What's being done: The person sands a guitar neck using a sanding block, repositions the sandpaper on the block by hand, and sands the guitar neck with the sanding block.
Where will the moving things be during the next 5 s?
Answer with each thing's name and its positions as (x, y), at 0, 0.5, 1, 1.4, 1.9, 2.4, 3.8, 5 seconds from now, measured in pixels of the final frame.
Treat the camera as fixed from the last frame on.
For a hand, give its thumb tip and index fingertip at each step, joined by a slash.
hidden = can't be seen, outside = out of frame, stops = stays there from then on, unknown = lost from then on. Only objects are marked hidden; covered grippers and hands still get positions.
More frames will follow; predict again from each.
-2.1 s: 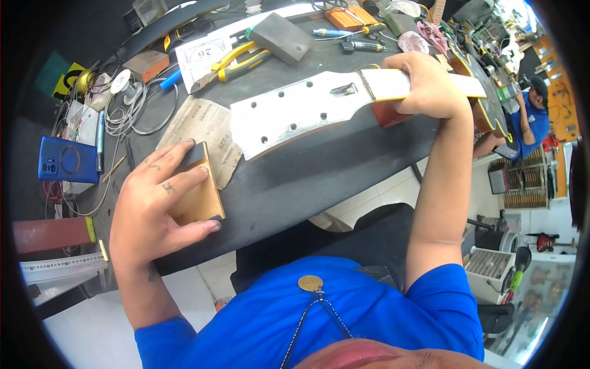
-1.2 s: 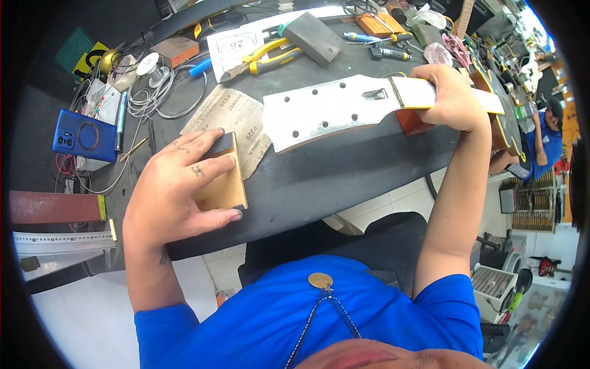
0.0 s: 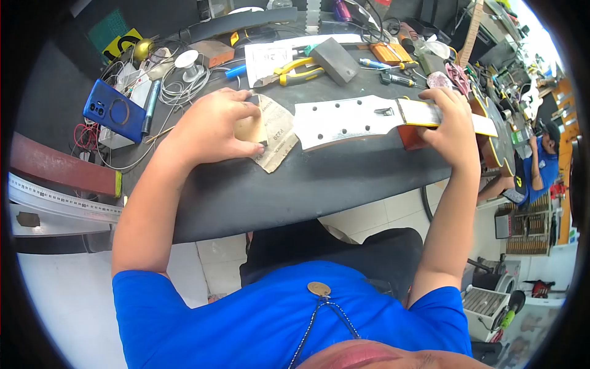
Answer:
wooden sanding block with dark sandpaper: (250, 125) (263, 133) (259, 130) (199, 94) (201, 89) (194, 88) (195, 76) (259, 64)
left hand: (254, 147)/(255, 110) (262, 161)/(267, 121) (260, 153)/(265, 117) (167, 50)/(223, 48) (167, 47)/(225, 42) (168, 54)/(206, 51) (157, 54)/(214, 46) (264, 98)/(266, 45)
right hand: (429, 127)/(426, 99) (305, 225)/(319, 220) (286, 212)/(290, 207) (286, 212)/(288, 206) (275, 201)/(268, 162) (174, 85)/(230, 31) (189, 149)/(211, 67) (237, 87)/(260, 43)

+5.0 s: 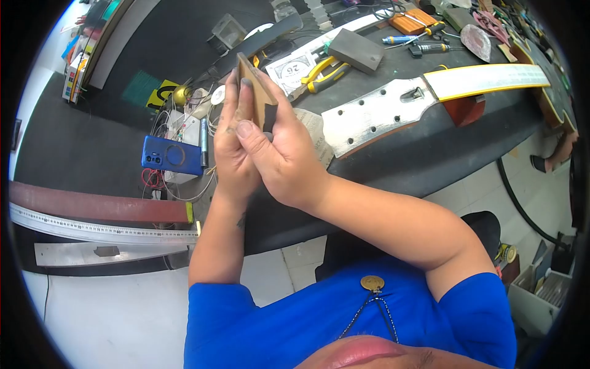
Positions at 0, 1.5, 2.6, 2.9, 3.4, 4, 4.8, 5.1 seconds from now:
wooden sanding block with dark sandpaper: (257, 96) (227, 130) (227, 135) (233, 137) (247, 125) (247, 126) (230, 151) (231, 151)
left hand: (277, 122)/(255, 76) (167, 133)/(197, 98) (167, 135)/(200, 101) (171, 135)/(204, 101) (189, 121)/(221, 95) (200, 117)/(204, 103) (168, 178)/(236, 92) (149, 181)/(224, 92)
right hand: (240, 127)/(253, 75) (254, 95)/(254, 61) (258, 102)/(252, 75) (242, 103)/(250, 71) (261, 84)/(271, 60) (256, 93)/(265, 69) (246, 115)/(252, 91) (246, 118)/(256, 90)

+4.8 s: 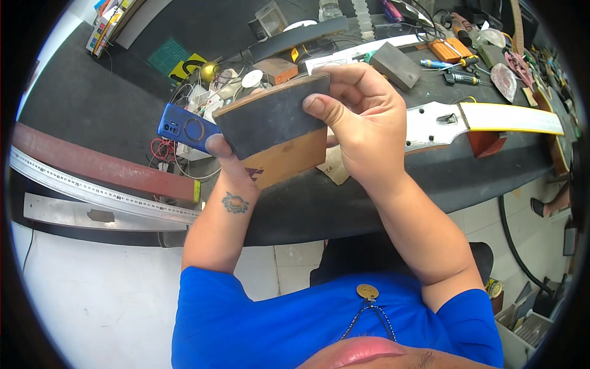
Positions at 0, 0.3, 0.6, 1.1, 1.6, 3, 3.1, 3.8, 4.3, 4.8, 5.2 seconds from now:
wooden sanding block with dark sandpaper: (277, 132) (278, 133) (281, 122) (367, 138) (396, 142) (392, 132) (427, 134) (408, 143) (424, 151) (434, 135) (392, 154)
left hand: (206, 145)/(287, 76) (177, 145)/(281, 72) (219, 119)/(291, 72) (367, 177)/(374, 117) (396, 173)/(404, 125) (391, 158)/(395, 112) (421, 166)/(431, 121) (411, 166)/(419, 122) (424, 172)/(432, 131) (435, 167)/(444, 127) (387, 189)/(399, 146)
right hand: (303, 100)/(312, 78) (305, 102)/(316, 78) (331, 78)/(340, 54) (478, 101)/(484, 94) (475, 107)/(485, 114) (476, 108)/(484, 109) (474, 107)/(483, 109) (480, 108)/(486, 111) (478, 109)/(483, 109) (480, 114)/(489, 121) (478, 107)/(482, 107)

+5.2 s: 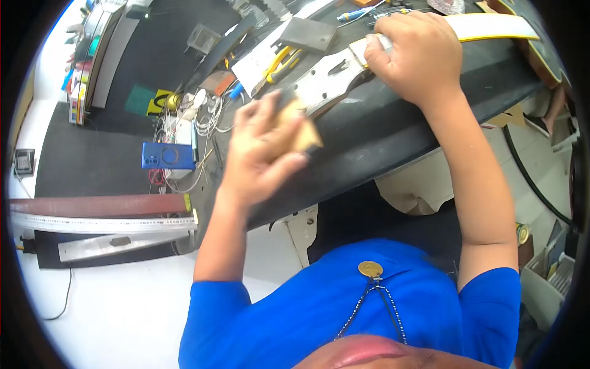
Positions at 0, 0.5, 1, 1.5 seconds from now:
wooden sanding block with dark sandpaper: (295, 126) (291, 131) (283, 121) (272, 118)
left hand: (303, 160)/(299, 116) (302, 165)/(299, 121) (288, 154)/(287, 112) (285, 144)/(279, 104)
right hand: (370, 39)/(384, 34) (368, 44)/(393, 46) (364, 46)/(389, 48) (354, 50)/(389, 47)

